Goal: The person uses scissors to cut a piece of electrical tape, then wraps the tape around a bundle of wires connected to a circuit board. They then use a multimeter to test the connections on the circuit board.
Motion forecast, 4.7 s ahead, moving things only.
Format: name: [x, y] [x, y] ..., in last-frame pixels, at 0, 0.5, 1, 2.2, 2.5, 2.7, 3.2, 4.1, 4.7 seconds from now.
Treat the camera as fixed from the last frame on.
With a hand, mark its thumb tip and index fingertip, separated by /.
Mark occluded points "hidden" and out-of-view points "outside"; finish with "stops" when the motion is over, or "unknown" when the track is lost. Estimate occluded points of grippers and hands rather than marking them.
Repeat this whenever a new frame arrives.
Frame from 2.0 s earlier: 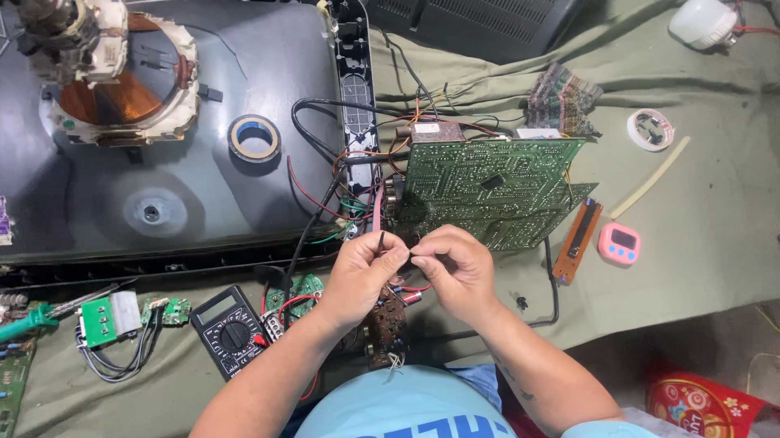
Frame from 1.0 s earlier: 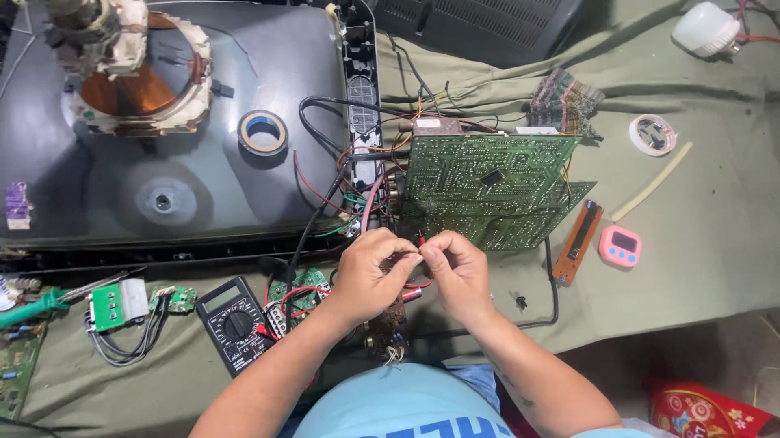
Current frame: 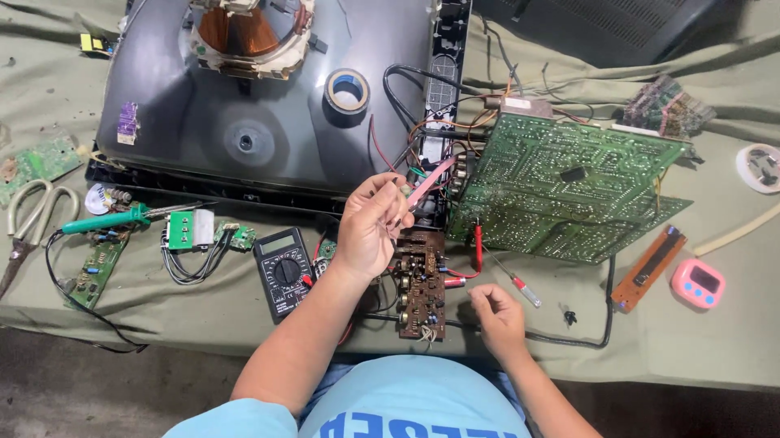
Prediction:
left hand: [394, 185]/[402, 180] [412, 190]/[415, 187] [420, 194]/[422, 196] [462, 238]/[464, 236] [463, 241]/[463, 240] [465, 243]/[465, 242] [465, 240]/[465, 238] [470, 246]/[473, 247] [465, 245]/[477, 242]
right hand: [475, 291]/[469, 296] [446, 300]/[448, 303] [447, 300]/[450, 304] [467, 240]/[468, 235] [474, 239]/[469, 244] [476, 238]/[473, 249] [478, 237]/[475, 242] [480, 249]/[478, 246] [475, 244]/[479, 242]

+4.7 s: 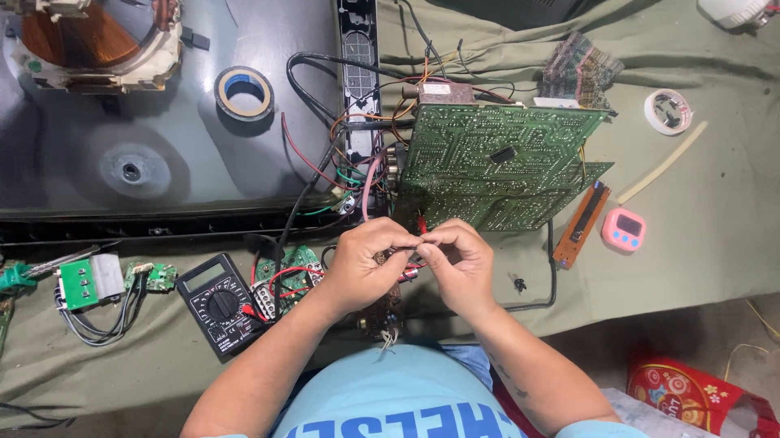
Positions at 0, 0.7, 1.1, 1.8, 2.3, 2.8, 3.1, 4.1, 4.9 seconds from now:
pink ribbon wire bundle: [367, 195] [375, 193] [379, 189] [374, 187] [394, 229] [402, 230] [362, 230] stops
left hand: [410, 249]/[422, 244] [418, 254]/[424, 247] [416, 252]/[424, 246] [417, 252]/[421, 236] [287, 250]/[289, 241] [253, 310]/[240, 296] [272, 300]/[255, 284] [118, 307]/[92, 305] [54, 300]/[45, 299]
right hand: [420, 245]/[424, 241] [426, 249]/[426, 250] [428, 251]/[426, 249] [432, 251]/[430, 255] [462, 248]/[458, 242] [475, 241]/[470, 238] [471, 245]/[471, 240] [470, 274]/[475, 260] [477, 264]/[483, 253]

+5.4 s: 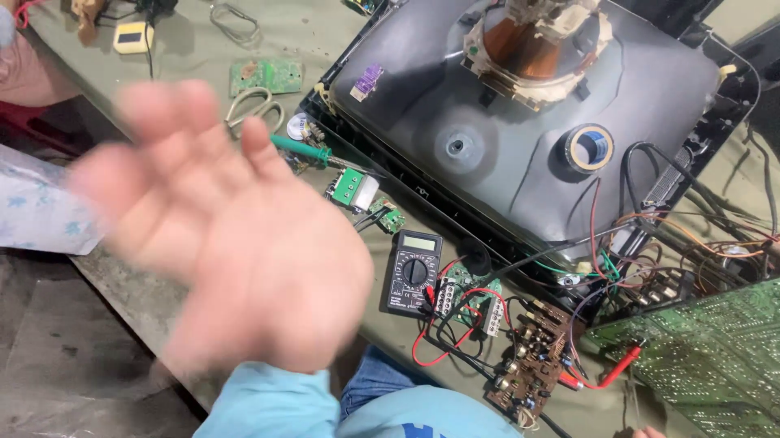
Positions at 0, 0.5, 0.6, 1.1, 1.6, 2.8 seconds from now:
small red-handled screwdriver: [623, 411] [625, 409] [623, 407] [610, 420] [614, 411] outside
left hand: [266, 254]/[134, 169] outside outside [524, 370]/[550, 335] [504, 398]/[511, 362] [503, 378]/[503, 369]

